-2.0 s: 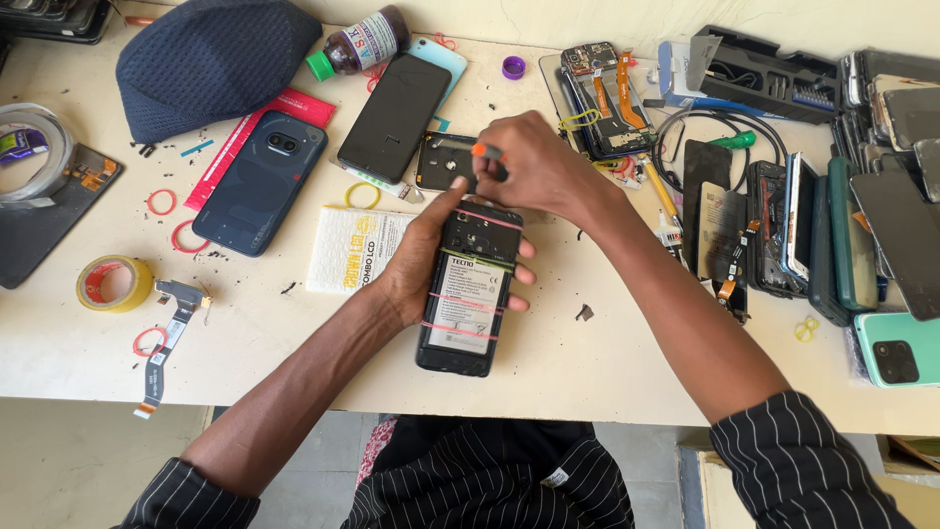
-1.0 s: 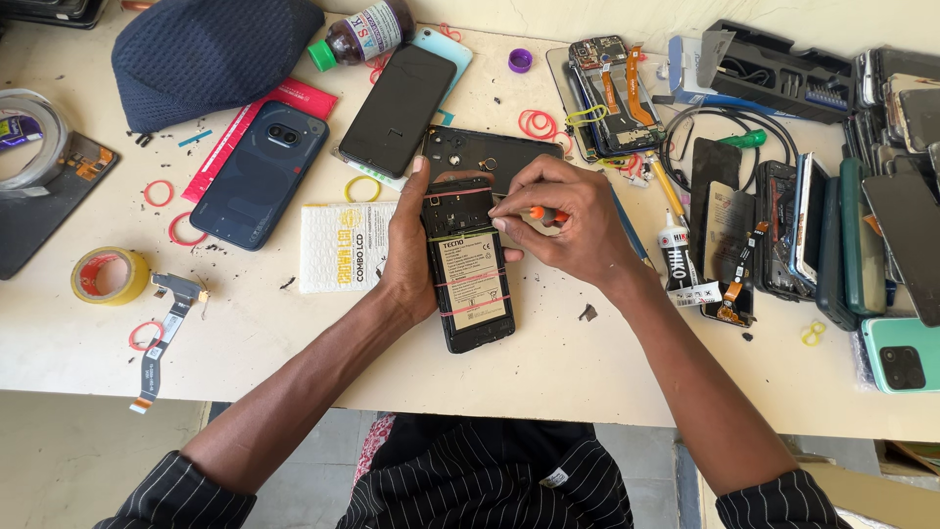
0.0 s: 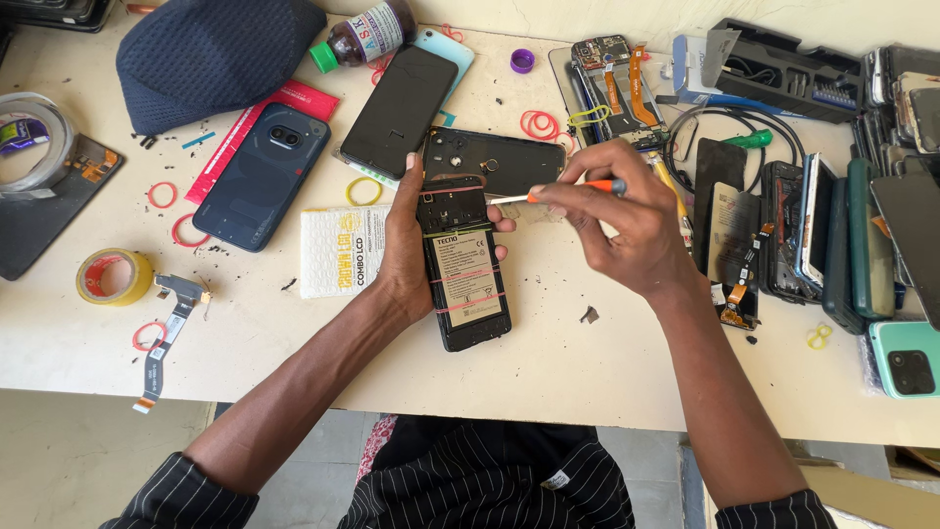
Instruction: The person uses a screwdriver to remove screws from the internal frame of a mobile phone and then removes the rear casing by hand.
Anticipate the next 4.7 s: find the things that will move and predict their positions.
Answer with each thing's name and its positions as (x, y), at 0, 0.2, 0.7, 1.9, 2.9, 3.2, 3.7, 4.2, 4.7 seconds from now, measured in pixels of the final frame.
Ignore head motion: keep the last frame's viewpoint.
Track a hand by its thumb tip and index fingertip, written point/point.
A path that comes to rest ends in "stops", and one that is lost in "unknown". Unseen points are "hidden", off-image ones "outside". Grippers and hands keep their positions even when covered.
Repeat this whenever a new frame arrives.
opened black Tecno phone with rubber bands: (464, 264) (463, 263) (462, 264) (463, 258) (463, 264) (461, 266) (459, 296) stops
orange and grey screwdriver: (558, 193) (552, 206) (548, 206) (549, 202) (541, 215) (541, 217) (597, 139) (483, 157) (474, 166)
left hand: (408, 159)/(485, 185) (407, 160)/(483, 185) (405, 158)/(483, 185) (436, 162)/(507, 194) (434, 166)/(505, 199) (436, 167)/(509, 204) (489, 200)/(532, 270) (500, 214)/(532, 279) (495, 208)/(531, 274)
right hand: (566, 200)/(541, 191) (561, 213)/(535, 208) (556, 218)/(533, 211) (548, 213)/(531, 156) (537, 200)/(545, 153) (539, 205)/(545, 157) (600, 150)/(598, 121) (483, 174)/(472, 166) (475, 187)/(478, 181)

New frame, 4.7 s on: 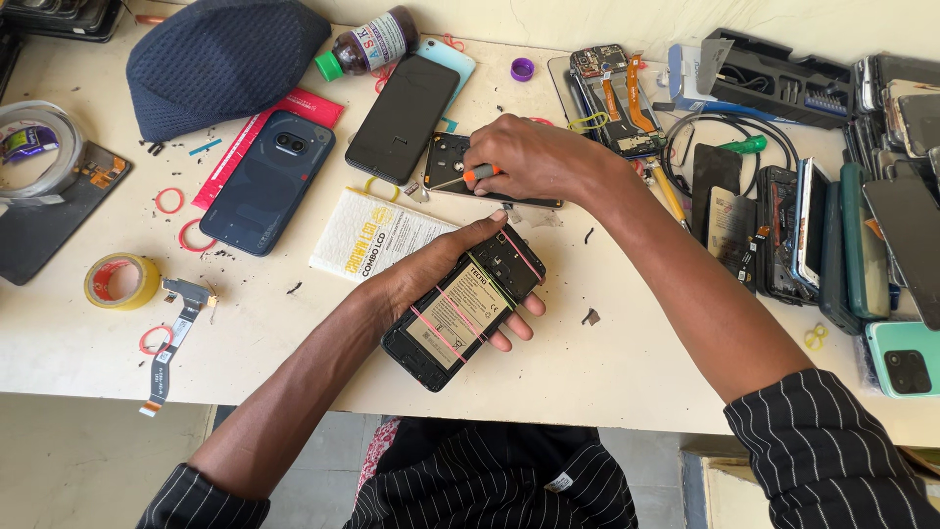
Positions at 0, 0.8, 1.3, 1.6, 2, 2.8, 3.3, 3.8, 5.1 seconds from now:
opened black Tecno phone with rubber bands: (464, 306) (472, 292) stops
orange and grey screwdriver: (477, 173) (524, 185) (524, 191) (528, 183) (545, 178) (548, 186) (558, 190) (554, 190) (544, 190)
left hand: (499, 215)/(535, 279) (475, 191)/(521, 237) (482, 197)/(523, 239) (480, 193)/(531, 231) (476, 189)/(510, 202) (473, 188)/(499, 212) (488, 194)/(500, 212) (485, 194)/(503, 215) (473, 201)/(506, 214)
right hand: (479, 194)/(481, 188) (498, 212)/(498, 199) (502, 219)/(502, 196) (500, 211)/(503, 194) (539, 192)/(544, 145) (558, 192)/(536, 185) (549, 201)/(535, 195) (531, 203)/(532, 190) (548, 197)/(547, 130)

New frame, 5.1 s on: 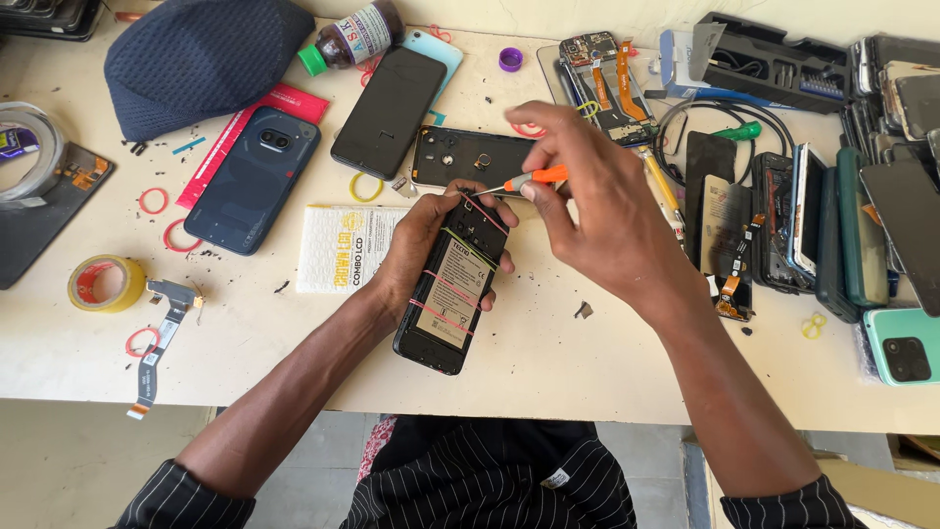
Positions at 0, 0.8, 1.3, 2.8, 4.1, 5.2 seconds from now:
orange and grey screwdriver: (521, 181) (533, 139) (466, 158) (476, 207) (484, 209) (475, 238)
left hand: (454, 193)/(488, 207) (480, 218)/(533, 233) (477, 219)/(528, 235) (448, 189)/(495, 205) (439, 177)/(491, 193) (436, 180)/(488, 193)
right hand: (527, 187)/(521, 118) (557, 138)/(539, 123) (475, 172)/(460, 162) (460, 223)/(471, 208) (461, 232)/(456, 210) (482, 236)/(455, 224)

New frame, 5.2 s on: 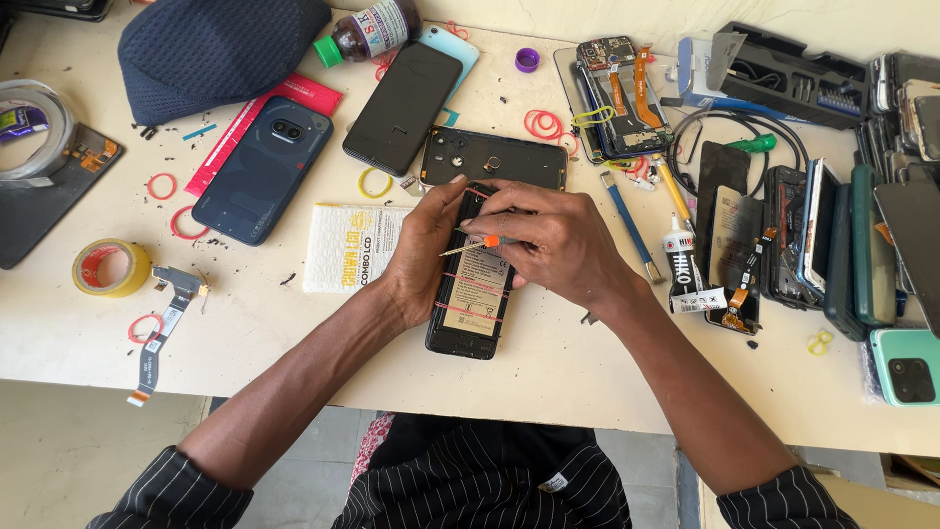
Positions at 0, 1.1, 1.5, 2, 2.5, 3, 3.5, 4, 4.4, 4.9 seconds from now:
orange and grey screwdriver: (492, 241) (533, 198) (545, 225) (538, 234) (525, 214) (527, 210) (526, 221) (527, 218) (532, 221) (525, 228)
left hand: (455, 180)/(506, 196) (480, 192)/(511, 193) (511, 250)/(515, 185) (506, 240)/(514, 185) (507, 262)/(514, 188) (502, 259)/(507, 182) (498, 259)/(509, 193) (503, 274)/(508, 185) (505, 274)/(505, 185) (514, 277)/(505, 189)
right hand: (499, 240)/(473, 227) (539, 220)/(513, 183) (546, 238)/(529, 225) (533, 247)/(519, 233) (518, 219)/(519, 202) (525, 230)/(515, 181) (518, 210)/(514, 157) (527, 228)/(528, 162) (523, 227)/(527, 158) (523, 217)/(531, 165)

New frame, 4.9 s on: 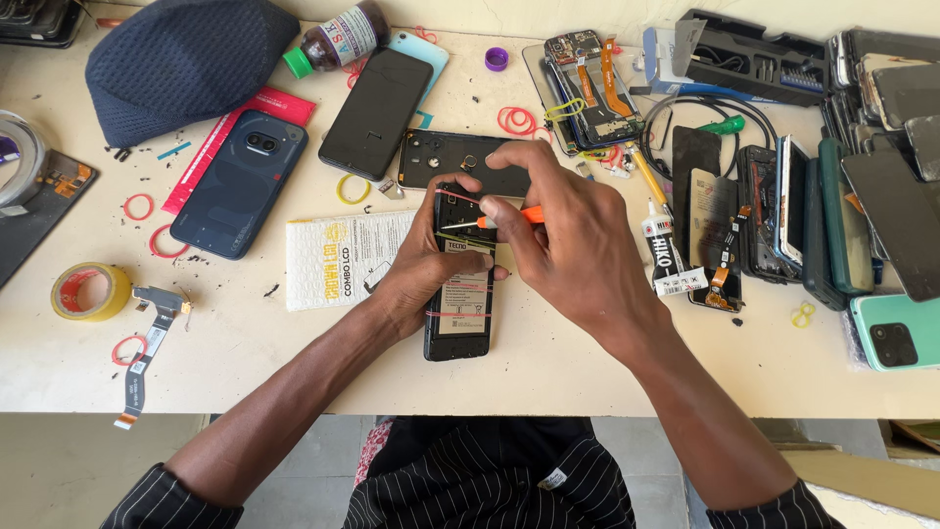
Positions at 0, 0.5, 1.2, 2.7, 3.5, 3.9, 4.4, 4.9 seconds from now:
orange and grey screwdriver: (496, 220) (497, 219) (439, 134) (495, 153) (498, 176) (474, 198) stops
left hand: (492, 270)/(478, 185) (486, 259)/(479, 193) (487, 261)/(500, 210) (484, 262)/(500, 206) (490, 259)/(492, 194) (490, 261)/(486, 201) (492, 263)/(482, 192) (492, 267)/(485, 191)
right hand: (494, 210)/(497, 159) (474, 224)/(473, 188) (439, 152)/(451, 143) (499, 176)/(513, 159) (472, 192)/(485, 187) (463, 213)/(466, 197) (470, 212)/(471, 195) (471, 210)/(463, 196)

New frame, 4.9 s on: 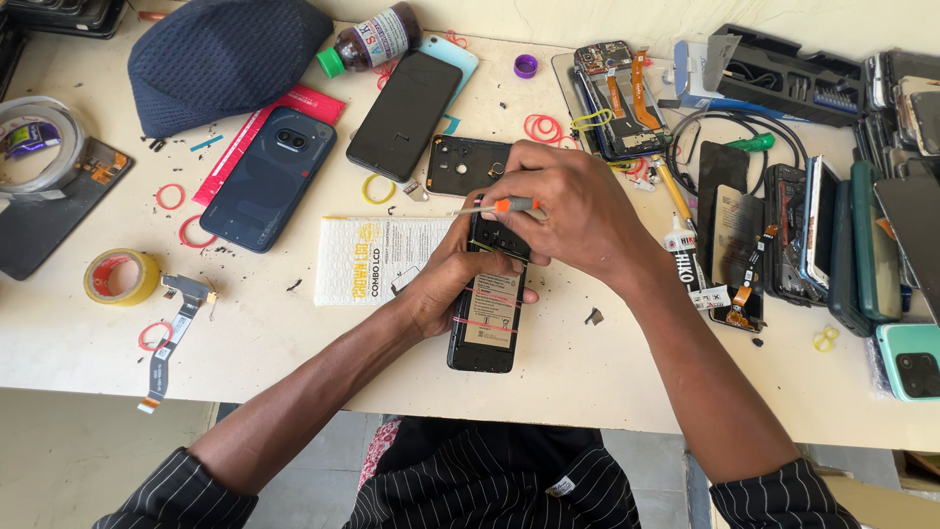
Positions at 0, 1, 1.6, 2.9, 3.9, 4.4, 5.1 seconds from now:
orange and grey screwdriver: (501, 206) (547, 200) (541, 207) (529, 203) (562, 144) (559, 173) (542, 174)
left hand: (514, 273)/(510, 197) (500, 210)/(513, 206) (499, 210)/(514, 207) (504, 221)/(511, 208) (512, 234)/(520, 214) (462, 186)/(522, 216) (451, 183)/(529, 216)
right hand: (497, 215)/(490, 201) (552, 210)/(535, 198) (544, 223)/(525, 211) (522, 203)/(518, 150) (566, 167)/(566, 133) (553, 193)/(554, 173) (543, 189)/(554, 174)

